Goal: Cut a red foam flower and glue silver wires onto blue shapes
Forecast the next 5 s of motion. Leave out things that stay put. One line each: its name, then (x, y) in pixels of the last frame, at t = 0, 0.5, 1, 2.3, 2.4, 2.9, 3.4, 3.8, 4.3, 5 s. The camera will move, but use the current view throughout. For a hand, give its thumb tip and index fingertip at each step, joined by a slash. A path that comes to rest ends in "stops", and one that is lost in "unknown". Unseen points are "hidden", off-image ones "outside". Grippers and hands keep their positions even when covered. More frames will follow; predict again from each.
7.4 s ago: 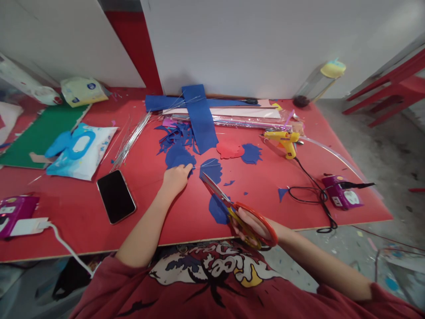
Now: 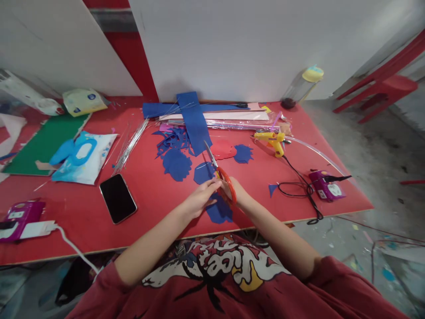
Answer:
red and yellow scissors: (219, 173) (231, 164) (233, 163) stops
left hand: (222, 181)/(222, 183) (202, 178)/(206, 174) (197, 176)/(198, 171) (196, 176)/(195, 168) (196, 176)/(195, 169) (196, 176)/(196, 172) (197, 178)/(199, 178) (204, 187)/(208, 180) stops
right hand: (212, 177)/(214, 189) (231, 167)/(240, 169) (218, 155)/(218, 152) (208, 169)/(206, 171) (208, 169)/(206, 171) (211, 164)/(209, 164) (202, 187)/(197, 180) (206, 182)/(202, 176) stops

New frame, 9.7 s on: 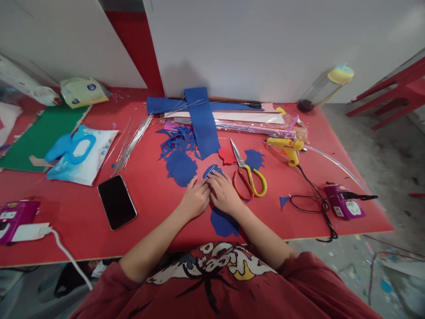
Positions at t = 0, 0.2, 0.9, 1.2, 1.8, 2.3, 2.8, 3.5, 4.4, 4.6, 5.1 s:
red and yellow scissors: (244, 170) (244, 170) (244, 170) (244, 170) (244, 170) (244, 170) (245, 170) (253, 175) (243, 205) (238, 206) (238, 210)
long silver wire: hidden hidden hidden (177, 138) (182, 143) (207, 181) (198, 180) (191, 170) (207, 161) (204, 171) (210, 179)
left hand: (210, 194)/(215, 188) (207, 190)/(211, 185) (167, 149)/(169, 149) (167, 148)/(168, 147) (169, 154)/(171, 153) (195, 186)/(197, 189) (190, 183)/(193, 184) (183, 178)/(186, 178) (194, 170)/(197, 173) (198, 175)/(202, 177) (204, 183)/(208, 185)
right hand: (212, 190)/(205, 182) (214, 188)/(207, 182) (219, 185)/(213, 182) (217, 187)/(210, 183) (216, 186)/(210, 182) (227, 180)/(222, 181) (247, 182)/(242, 181) (249, 190)/(251, 185) (254, 223)/(236, 210) (250, 226)/(231, 214) (250, 226)/(233, 221)

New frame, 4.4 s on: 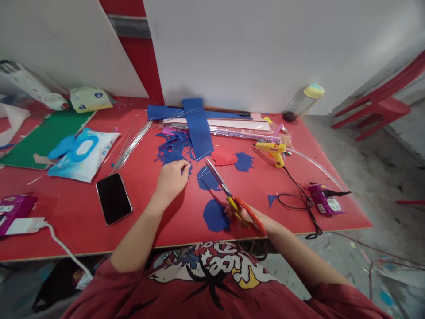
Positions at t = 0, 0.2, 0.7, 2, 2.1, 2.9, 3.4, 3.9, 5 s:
red and yellow scissors: (232, 198) (227, 200) (227, 202) (229, 206) (229, 206) (224, 222) (216, 197) (216, 170) (235, 168)
long silver wire: (200, 159) (197, 167) (203, 175) (202, 180) (201, 182) (203, 191) (194, 173) (189, 149) (197, 157)
left hand: (188, 166)/(191, 170) (192, 171)/(195, 173) (197, 178)/(201, 181) (197, 183)/(198, 183) (198, 183)/(198, 178) (192, 204)/(194, 204) (185, 184)/(188, 183) (184, 161)/(183, 165) (192, 166)/(193, 164)
right hand: (240, 211)/(226, 205) (237, 214)/(221, 208) (236, 213)/(223, 214) (223, 209)/(235, 229) (222, 210)/(236, 228) (220, 231)/(228, 243) (211, 208)/(216, 216) (210, 175)/(222, 184) (237, 175)/(245, 175)

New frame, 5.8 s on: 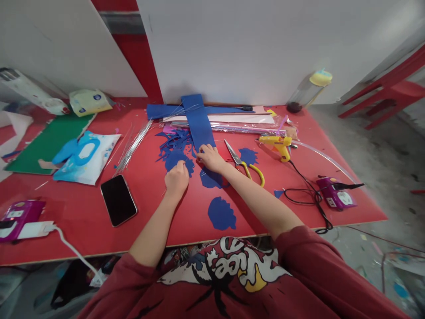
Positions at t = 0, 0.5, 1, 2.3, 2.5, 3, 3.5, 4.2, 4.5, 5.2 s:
long silver wire: (192, 162) (191, 163) (193, 164) (204, 172) (205, 173) (207, 174) (207, 174) (205, 167) (203, 167) (207, 168)
left hand: (184, 166)/(183, 163) (184, 167)/(184, 164) (187, 172)/(190, 167) (202, 180)/(199, 175) (202, 180)/(200, 175) (202, 180)/(199, 175) (204, 181)/(201, 179) (196, 174)/(199, 172) (194, 172)/(196, 170) (199, 172)/(202, 171)
right hand: (198, 160)/(198, 160) (200, 159)/(196, 162) (196, 162)/(196, 163) (209, 175)/(208, 175) (208, 175)/(208, 176) (217, 169)/(213, 167) (210, 178)/(207, 179) (237, 168)/(237, 166) (247, 179)/(245, 169) (237, 187)/(241, 184)

